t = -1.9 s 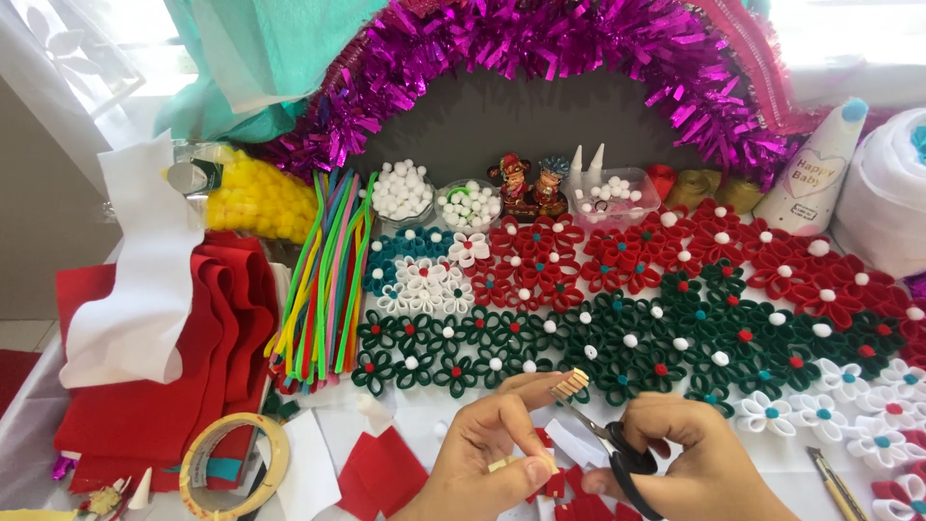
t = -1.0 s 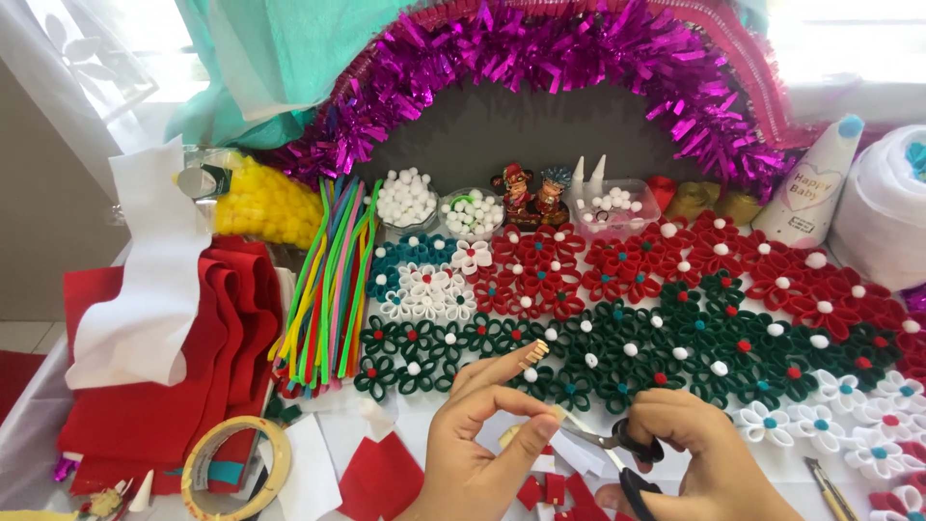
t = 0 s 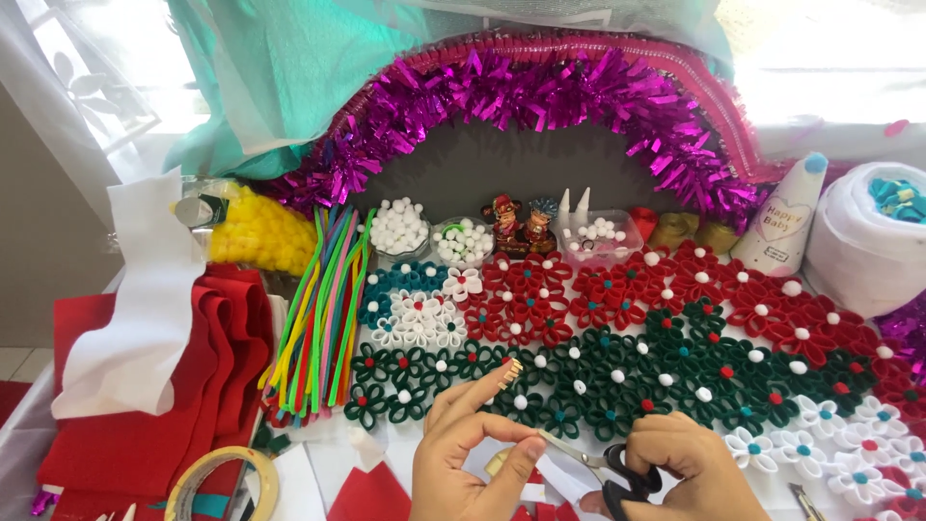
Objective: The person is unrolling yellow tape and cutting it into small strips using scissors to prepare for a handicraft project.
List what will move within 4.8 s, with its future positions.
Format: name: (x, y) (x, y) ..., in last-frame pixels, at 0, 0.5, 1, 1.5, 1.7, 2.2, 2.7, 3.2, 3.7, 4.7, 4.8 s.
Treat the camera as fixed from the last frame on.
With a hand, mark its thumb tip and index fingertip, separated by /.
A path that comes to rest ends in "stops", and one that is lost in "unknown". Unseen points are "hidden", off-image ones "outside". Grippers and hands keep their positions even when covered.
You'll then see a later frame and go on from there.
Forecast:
black-handled scissors: (596, 466) (600, 460) (599, 478) (611, 503) (606, 474) (593, 465) stops
yellow tape strip: (498, 462) (507, 507) (502, 506) (499, 484) (498, 476) (496, 458) stops
row of small cut tape pieces: (511, 372) (566, 400) (570, 416) (562, 402) (523, 377) (515, 380) stops
left hand: (540, 435)/(534, 444) (557, 501)/(538, 502) (549, 501)/(533, 502) (542, 495)/(534, 497) (535, 438)/(533, 439) (545, 437)/(540, 439) (541, 431)/(532, 441) (543, 436)/(540, 427) (531, 428)/(535, 419) (531, 432)/(532, 437) (531, 431)/(533, 436)
right hand: (586, 503)/(661, 483) (586, 495)/(657, 483) (595, 508)/(636, 516) (617, 516)/(646, 510) outside/(646, 482) (583, 503)/(643, 478) (586, 503)/(646, 481) (588, 496)/(651, 476) (582, 496)/(644, 471) stops

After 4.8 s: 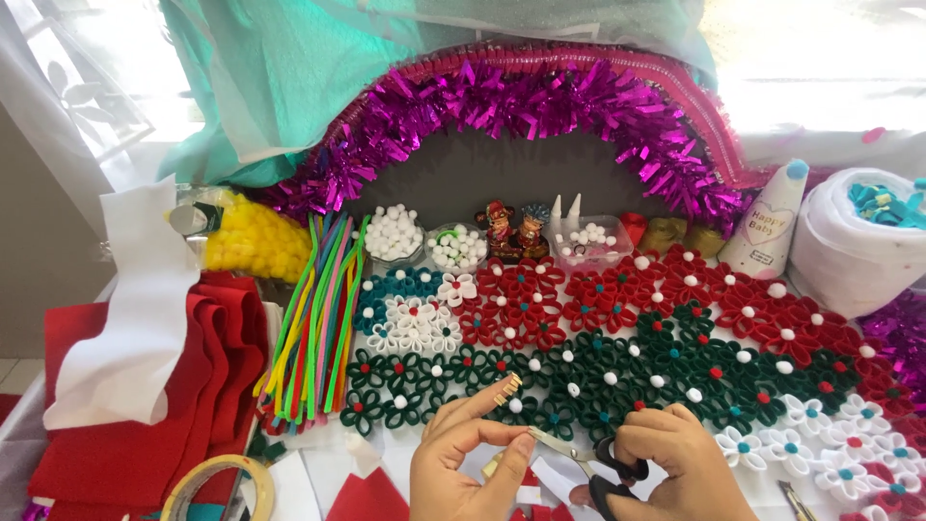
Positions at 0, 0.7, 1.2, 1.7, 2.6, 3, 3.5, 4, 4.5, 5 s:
black-handled scissors: (587, 460) (589, 458) (590, 477) (589, 485) (617, 479) (619, 488) (580, 472) (574, 470) stops
yellow tape strip: (492, 465) hidden hidden hidden (529, 487) (527, 492) (488, 465) stops
row of small cut tape pieces: (508, 388) (557, 407) (557, 418) (557, 425) (538, 401) (532, 402) (484, 375) stops
left hand: (528, 433)/(530, 438) (547, 492)/(541, 492) (539, 500)/(540, 501) (536, 509)/(534, 507) (567, 475)/(578, 461) (568, 481)/(564, 475) (521, 440)/(517, 450) stops
right hand: (574, 498)/(641, 476) (577, 488)/(634, 482) (571, 509)/(641, 491) (579, 514)/outside (574, 481)/(604, 486) (574, 488)/(595, 489) (561, 513)/(618, 500) (555, 513)/(614, 497) (561, 498)/(609, 497) (560, 506)/(619, 499)

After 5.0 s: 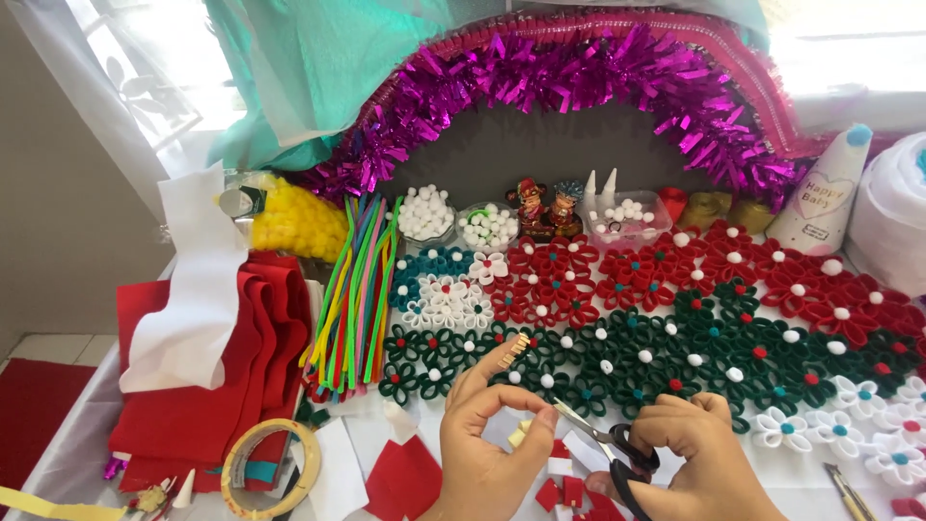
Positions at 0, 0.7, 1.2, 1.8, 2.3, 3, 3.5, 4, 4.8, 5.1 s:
black-handled scissors: (606, 440) (604, 441) (602, 440) (611, 440) (623, 465) (639, 460) (622, 481) (635, 500) (681, 450) (698, 451)
yellow tape strip: (519, 433) (519, 432) (518, 431) (538, 481) (535, 484) (521, 451) (514, 422) (518, 428) (570, 472) (576, 473)
row of small cut tape pieces: (515, 349) (514, 352) (514, 351) (581, 382) (590, 395) (567, 369) (540, 360) (542, 364) (587, 378) (586, 379)
left hand: (553, 411)/(548, 416) (550, 412)/(548, 413) (550, 409)/(548, 414) (574, 479)/(557, 474) (562, 484)/(542, 482) (556, 449)/(555, 431) (561, 444)/(526, 396) (565, 445)/(528, 397) (615, 475)/(592, 434) (624, 486)/(595, 434)
right hand: (592, 477)/(653, 474) (589, 477)/(650, 475) (585, 478)/(652, 476) (597, 474)/(658, 473) (597, 489)/(670, 485) (629, 505)/(674, 495) (630, 517)/(665, 517) (654, 510)/(655, 505) (620, 475)/(645, 427) (638, 473)/(659, 410)

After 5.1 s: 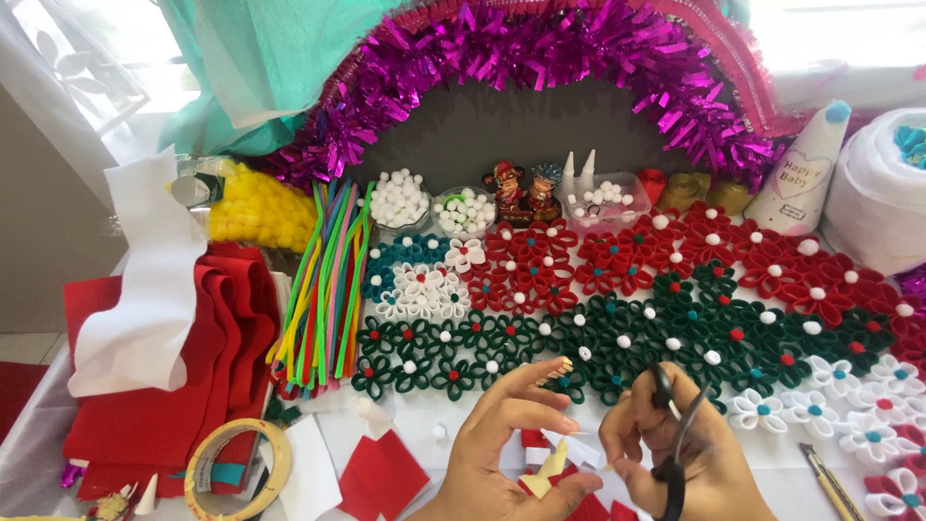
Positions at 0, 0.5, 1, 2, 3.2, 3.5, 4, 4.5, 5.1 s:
black-handled scissors: (673, 439) (716, 425) (696, 428) (602, 431) (594, 428) (579, 440) (588, 447) (580, 467) (590, 437)
yellow tape strip: (547, 469) (588, 508) (592, 512) (511, 400) (504, 449) (502, 464) (498, 467) (491, 469) (487, 463)
row of small cut tape pieces: (557, 370) (614, 408) (617, 415) (499, 341) (522, 347) (559, 375) (561, 383) (565, 399) (549, 364)
left hand: (596, 481)/(567, 428) outside/(594, 500) (602, 520)/(600, 507) (523, 405)/(524, 396) (519, 437)/(506, 431) (521, 473)/(514, 460) (523, 483)/(513, 463) (515, 476)/(505, 464) (508, 476)/(502, 458)
right hand: (613, 463)/(634, 398) (621, 446)/(666, 408) (606, 455)/(648, 389) (583, 479)/(634, 454) (581, 465)/(643, 457) (590, 470)/(634, 461) (572, 487)/(639, 476) (592, 483)/(593, 477) (578, 471)/(649, 462)

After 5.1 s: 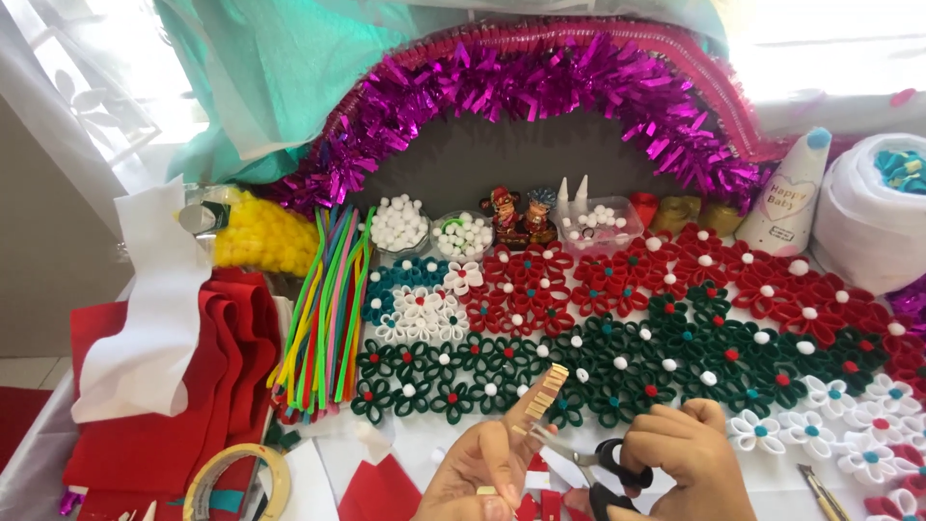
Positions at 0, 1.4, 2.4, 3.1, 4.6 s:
black-handled scissors: (590, 463) (670, 485) (718, 494) (601, 459) (662, 479)
yellow tape strip: (488, 492) hidden hidden (515, 436) (558, 474)
row of small cut tape pieces: (547, 391) (600, 430) (601, 436) (499, 371) (529, 385)
left hand: (509, 506)/(502, 487) outside outside (533, 431)/(531, 430) (580, 472)/(585, 459)
right hand: (580, 498)/(650, 489) (602, 455)/(656, 457) (621, 453)/(704, 455) (580, 505)/(642, 484) (588, 468)/(653, 448)

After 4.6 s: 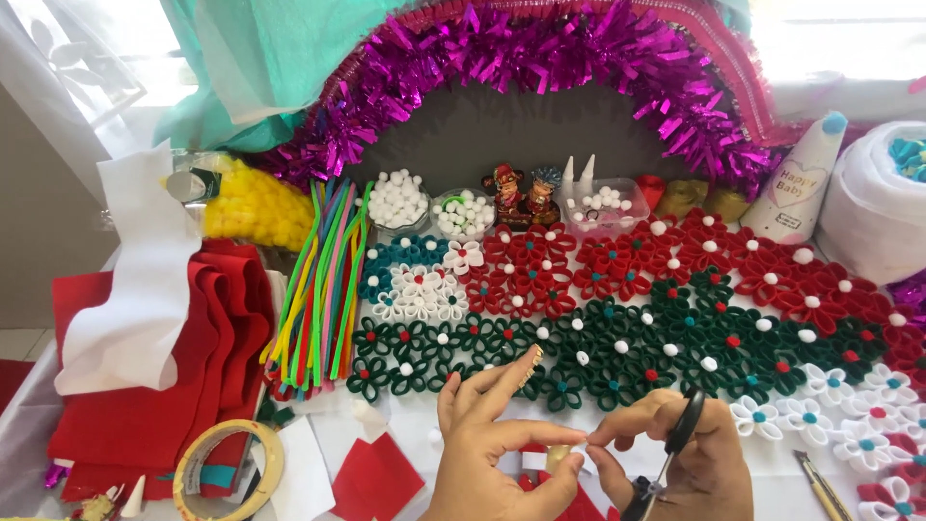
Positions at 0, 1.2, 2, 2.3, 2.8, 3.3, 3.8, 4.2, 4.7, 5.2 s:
black-handled scissors: (664, 463) (660, 445) (587, 447) (587, 446) (594, 448) (586, 458) (584, 465) (584, 481) stops
yellow tape strip: (558, 456) (540, 440) (501, 427) (501, 426) (505, 464) (501, 476) (497, 480) (494, 485) stops
row of small cut tape pieces: (531, 366) (526, 372) (492, 358) (493, 358) (550, 378) (554, 393) (555, 393) (558, 409) stops
left hand: (581, 455)/(586, 441) (564, 438)/(553, 442) (536, 416)/(526, 417) (534, 413)/(525, 416) (533, 475)/(511, 465) (530, 490)/(512, 482) (528, 497)/(511, 486) (524, 503)/(509, 491) stops
right hand: (588, 450)/(657, 432) (593, 470)/(624, 409) (563, 489)/(632, 476) (562, 486)/(635, 476) (579, 479)/(640, 473) (562, 499)/(640, 480) (569, 500)/(634, 486) (567, 514)/(636, 503) outside/(639, 514) (572, 517)/(635, 511)

